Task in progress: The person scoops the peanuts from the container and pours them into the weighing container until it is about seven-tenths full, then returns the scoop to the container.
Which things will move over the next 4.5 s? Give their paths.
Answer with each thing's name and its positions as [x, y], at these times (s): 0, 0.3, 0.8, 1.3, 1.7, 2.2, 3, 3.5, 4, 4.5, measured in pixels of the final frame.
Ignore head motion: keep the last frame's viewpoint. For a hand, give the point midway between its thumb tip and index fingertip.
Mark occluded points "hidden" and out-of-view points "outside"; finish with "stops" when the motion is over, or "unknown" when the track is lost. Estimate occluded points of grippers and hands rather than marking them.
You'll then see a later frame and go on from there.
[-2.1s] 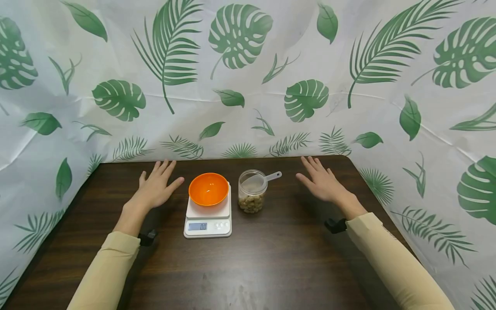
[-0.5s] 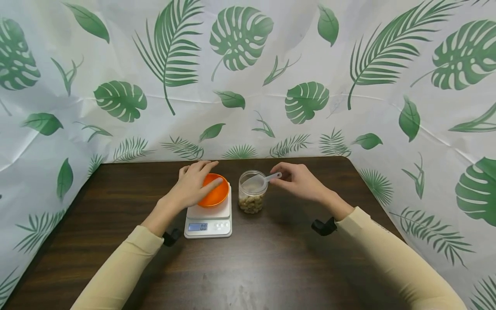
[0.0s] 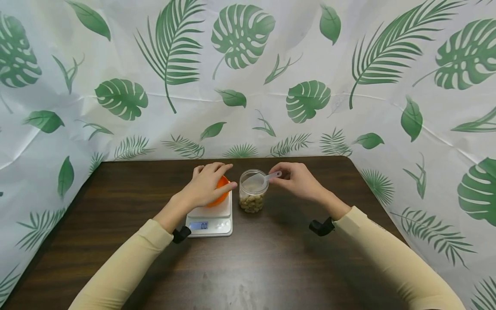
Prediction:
translucent plastic scoop: [260, 181] [260, 181] [259, 180] [259, 180] [258, 179] [258, 180] [262, 171] [262, 169] [258, 173] [256, 175]
left hand: [243, 174] [248, 177] [254, 179] [257, 181] [261, 182] stops
right hand: [277, 178] [274, 177] [270, 178] [270, 177] [270, 176] [270, 176] [275, 166] [275, 166] [270, 173] [266, 175]

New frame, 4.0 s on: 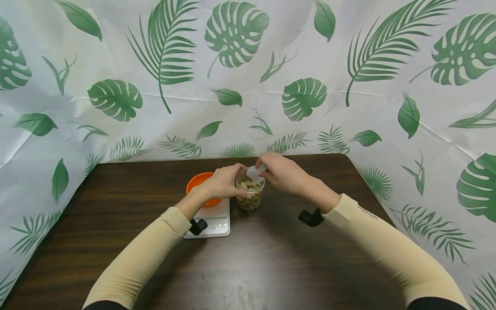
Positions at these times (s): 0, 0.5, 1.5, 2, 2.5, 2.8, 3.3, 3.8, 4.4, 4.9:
right hand: [266, 173] [262, 174] [264, 171] [269, 170] [272, 170] [272, 171] [273, 170] [277, 168] [278, 168] [282, 168]

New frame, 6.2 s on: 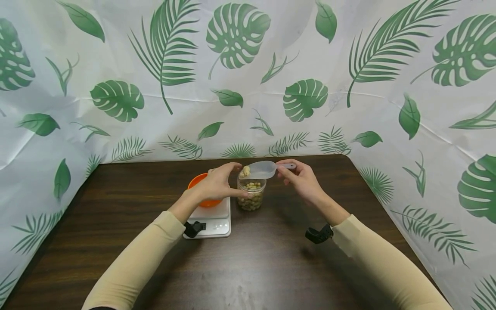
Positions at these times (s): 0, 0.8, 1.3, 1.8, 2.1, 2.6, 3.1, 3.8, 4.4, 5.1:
translucent plastic scoop: [267, 169] [254, 168] [247, 170] [244, 169] [241, 169] [239, 169] [237, 170] [241, 169] [248, 167] [258, 164]
small scoopful of peanuts: [246, 171] [233, 171] [226, 173] [223, 173] [220, 174] [220, 176] [208, 198] [208, 198] [208, 198] hidden
left hand: [253, 179] [234, 178] [220, 182] [213, 185] [214, 186] [214, 187] [213, 187] [214, 186] [219, 174] [235, 175]
right hand: [285, 166] [272, 164] [266, 165] [261, 165] [259, 164] [254, 166] [252, 166] [257, 165] [265, 163] [275, 159]

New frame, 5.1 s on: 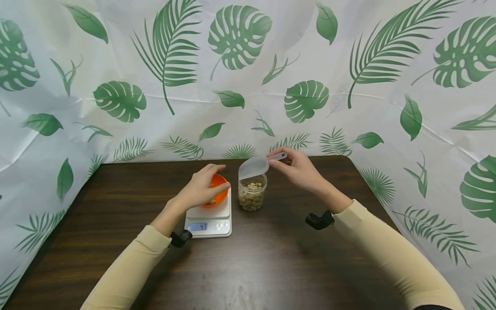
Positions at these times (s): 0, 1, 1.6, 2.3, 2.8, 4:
translucent plastic scoop: [259, 164] [264, 169] [259, 173] [256, 174] stops
left hand: [236, 175] [249, 178] [254, 180] [258, 182] stops
right hand: [276, 160] [277, 165] [267, 172] [266, 173] [266, 171] [268, 169]

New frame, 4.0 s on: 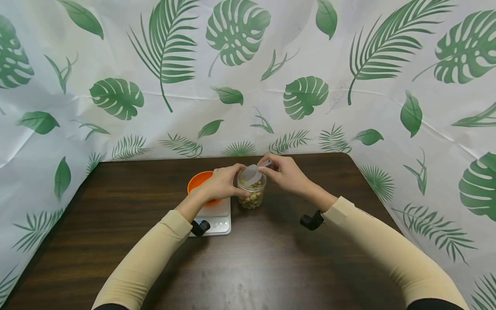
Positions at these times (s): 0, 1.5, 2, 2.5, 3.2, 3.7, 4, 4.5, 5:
translucent plastic scoop: [253, 173] [259, 172] [260, 171] [263, 170] [267, 169] [262, 166] [254, 167] [242, 168] [237, 169]
small scoopful of peanuts: hidden [242, 179] [243, 178] [243, 177] [245, 173] [239, 170] [232, 172] [221, 176] [212, 185]
left hand: [257, 180] [259, 180] [259, 181] [259, 180] [253, 179] [245, 177] [234, 177] [219, 183] [217, 185]
right hand: [267, 167] [277, 168] [279, 167] [282, 166] [287, 165] [282, 161] [274, 162] [261, 163] [254, 164]

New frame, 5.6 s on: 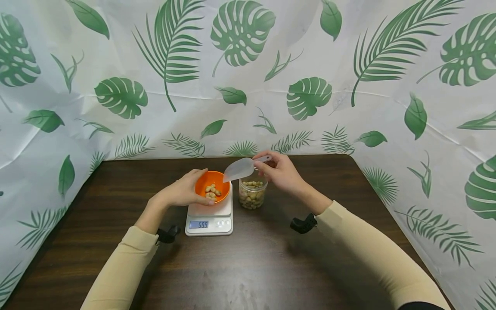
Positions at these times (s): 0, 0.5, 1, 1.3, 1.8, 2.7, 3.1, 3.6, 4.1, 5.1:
translucent plastic scoop: [244, 167] [253, 164] [262, 160] [264, 165] [261, 174] [258, 175] [255, 177] [256, 174] [260, 172] [264, 170]
left hand: [219, 185] [225, 181] [238, 177] [245, 177] [254, 178] [256, 179] stops
right hand: [262, 162] [272, 158] [280, 155] [279, 159] [274, 167] [272, 169] [267, 173] [272, 168] [276, 167] [284, 165]

